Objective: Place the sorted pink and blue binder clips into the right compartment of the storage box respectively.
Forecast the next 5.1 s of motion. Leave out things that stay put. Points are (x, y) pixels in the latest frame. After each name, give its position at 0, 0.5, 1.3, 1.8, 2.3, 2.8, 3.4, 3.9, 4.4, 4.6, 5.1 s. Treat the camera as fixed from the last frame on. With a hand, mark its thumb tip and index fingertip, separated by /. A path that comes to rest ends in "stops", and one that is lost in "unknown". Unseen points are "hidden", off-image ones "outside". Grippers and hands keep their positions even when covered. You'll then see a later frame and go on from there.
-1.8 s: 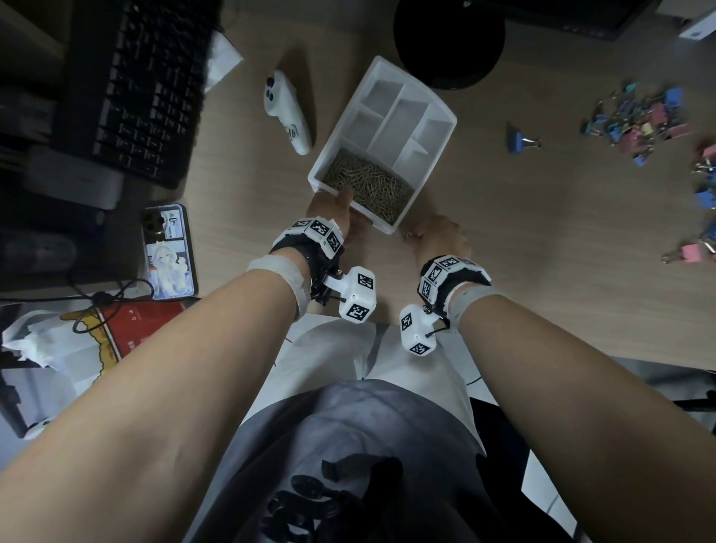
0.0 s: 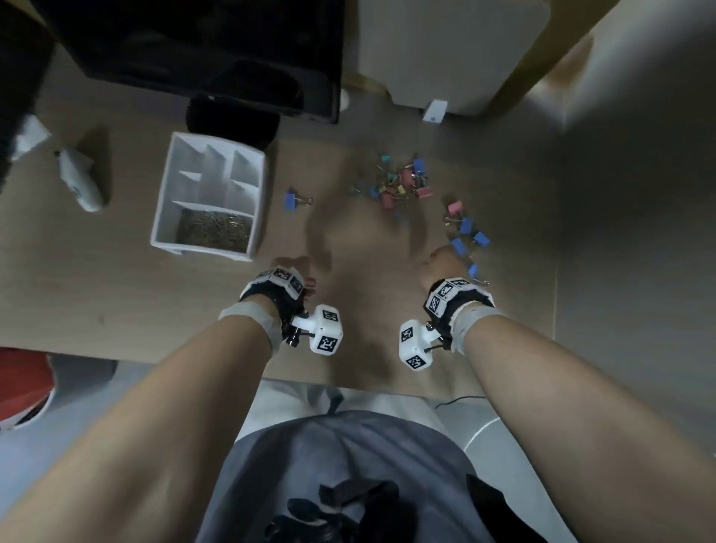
bunch of large blue and pink binder clips: (467, 233) (467, 233) (460, 234) (362, 244) (368, 253) (368, 253) (368, 253) (368, 255) (369, 251) (357, 256) (338, 271)
blue binder clip: hidden hidden hidden (369, 257) (389, 293) stops
blue binder clip: (293, 200) (293, 200) (289, 200) (323, 217) (311, 226) (299, 236) stops

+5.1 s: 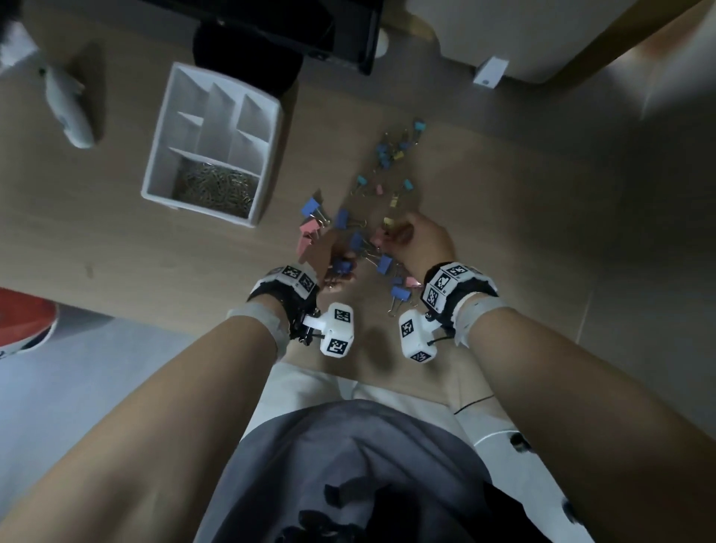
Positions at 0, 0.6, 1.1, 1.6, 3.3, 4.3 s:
bunch of large blue and pink binder clips: (347, 255) (311, 276) (305, 279) (300, 272) (266, 250) (239, 219)
left hand: (345, 230)/(356, 256) (315, 269)/(319, 271) (311, 261)/(312, 271) (309, 242)/(313, 259) (258, 230)/(262, 236) (228, 189)/(229, 200)
right hand: (378, 244)/(392, 236) (366, 257)/(369, 245) (356, 273)/(357, 249) (338, 254)/(342, 243) (298, 237)/(298, 190) (261, 197)/(257, 182)

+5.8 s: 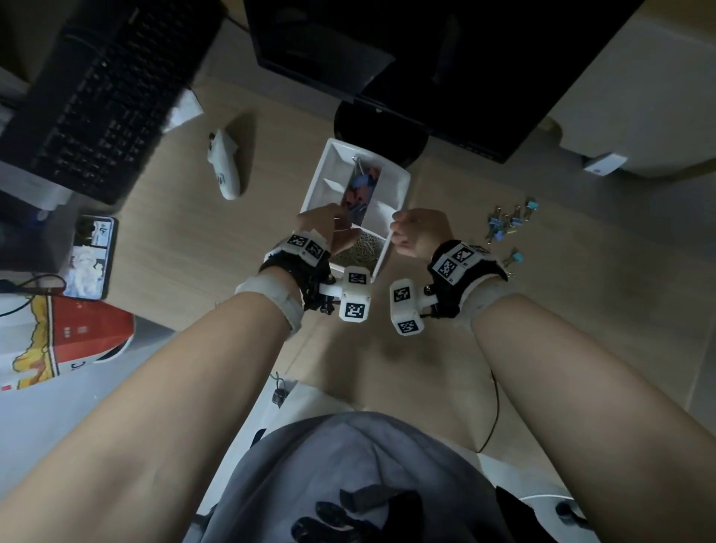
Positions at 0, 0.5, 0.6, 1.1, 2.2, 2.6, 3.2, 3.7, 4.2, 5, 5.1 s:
blue binder clip: hidden (509, 362) (509, 362) (510, 354) (469, 333) (450, 304) (464, 313) (451, 324) (433, 294) hidden hidden
pink binder clips: hidden (530, 357) (530, 358) (528, 360) (514, 349) (510, 357) (514, 364) (504, 354) (489, 321) (362, 170) (358, 178)
left hand: (345, 213)/(349, 214) (465, 288)/(468, 296) (478, 318)/(478, 326) (524, 369)/(501, 369) (476, 317)/(471, 333) (458, 291)/(453, 305) (475, 307)/(470, 321) (465, 318)/(458, 329) (433, 284)/(439, 298) (344, 208)/(344, 198) (345, 207)/(344, 199)
right hand: (398, 228)/(393, 222) (523, 323)/(532, 308) (523, 348)/(532, 328) (525, 350)/(529, 329) (511, 359)/(510, 345) (508, 351)/(509, 350) (497, 374)/(532, 356) (492, 363)/(495, 342) (480, 328)/(474, 318) (368, 157)/(363, 153) (371, 166)/(370, 161)

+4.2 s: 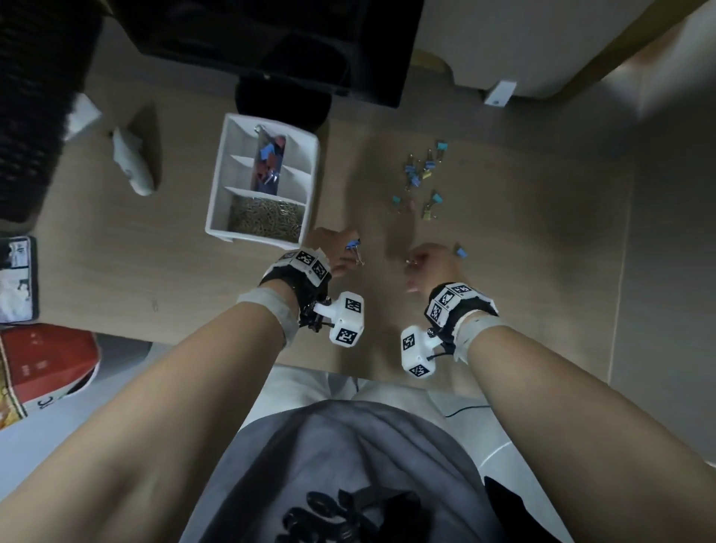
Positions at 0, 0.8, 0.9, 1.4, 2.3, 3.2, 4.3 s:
pink binder clips: (415, 262) (265, 140) (265, 150) (264, 159) stops
left hand: (352, 235)/(359, 248) (253, 179)/(251, 170) (254, 178)/(252, 171) (238, 185)/(238, 181) (217, 186)/(214, 177) (217, 190)/(217, 182) (225, 188)/(223, 181)
right hand: (410, 271)/(402, 263) (266, 125)/(262, 122) (272, 134)/(274, 131) (293, 185)/(304, 190) (275, 177)/(279, 173) (314, 166)/(318, 173) (262, 165)/(281, 182)

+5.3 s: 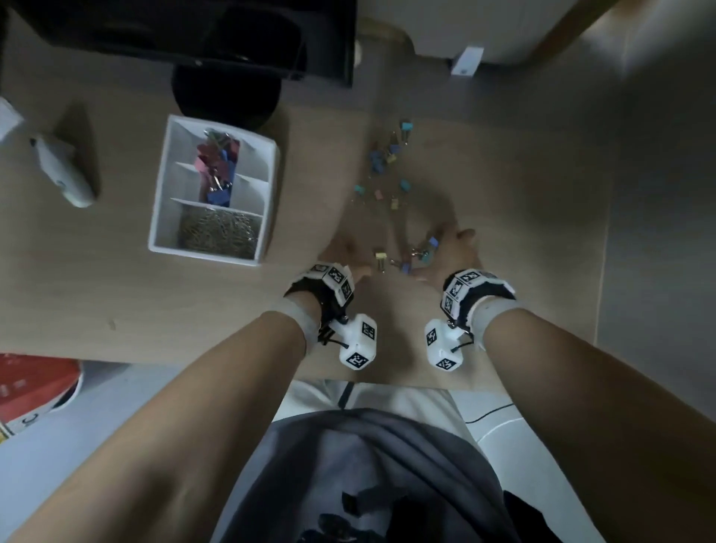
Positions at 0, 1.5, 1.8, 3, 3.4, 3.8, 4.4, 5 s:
bunch of small colorful binder clips: (387, 161) (387, 225) (383, 234) (363, 227) (312, 209) (248, 191) stops
small yellow binder clip: (381, 259) (381, 259) (379, 255) hidden hidden (317, 285) (319, 278) (320, 272)
left hand: (373, 268)/(354, 249) (376, 242)/(362, 219) (389, 263)/(364, 216) (369, 249)/(357, 230) (312, 227)/(306, 214) unknown
right hand: (406, 274)/(439, 236) (392, 243)/(400, 197) (393, 278)/(398, 209) (369, 240)/(364, 217) (314, 221)/(306, 205) (243, 180)/(241, 185) (290, 188)/(285, 189) (327, 281)/(333, 269)

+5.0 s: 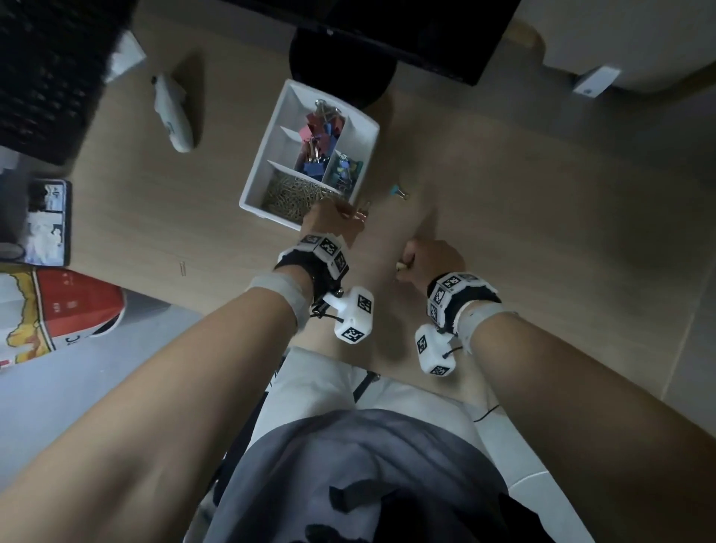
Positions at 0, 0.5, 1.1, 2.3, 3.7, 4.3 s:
small teal binder clip: (397, 190) (405, 206) (414, 224) hidden hidden hidden
left hand: (361, 221)/(360, 218) (367, 211)/(365, 203) (391, 206)/(362, 214) (276, 163)/(274, 159) (215, 265)/(207, 264) (190, 273)/(182, 268)
right hand: (399, 275)/(407, 266) (398, 221)/(389, 181) (413, 230)/(408, 221) (327, 187)/(337, 188) (291, 178)/(298, 174) (244, 208)/(249, 207)

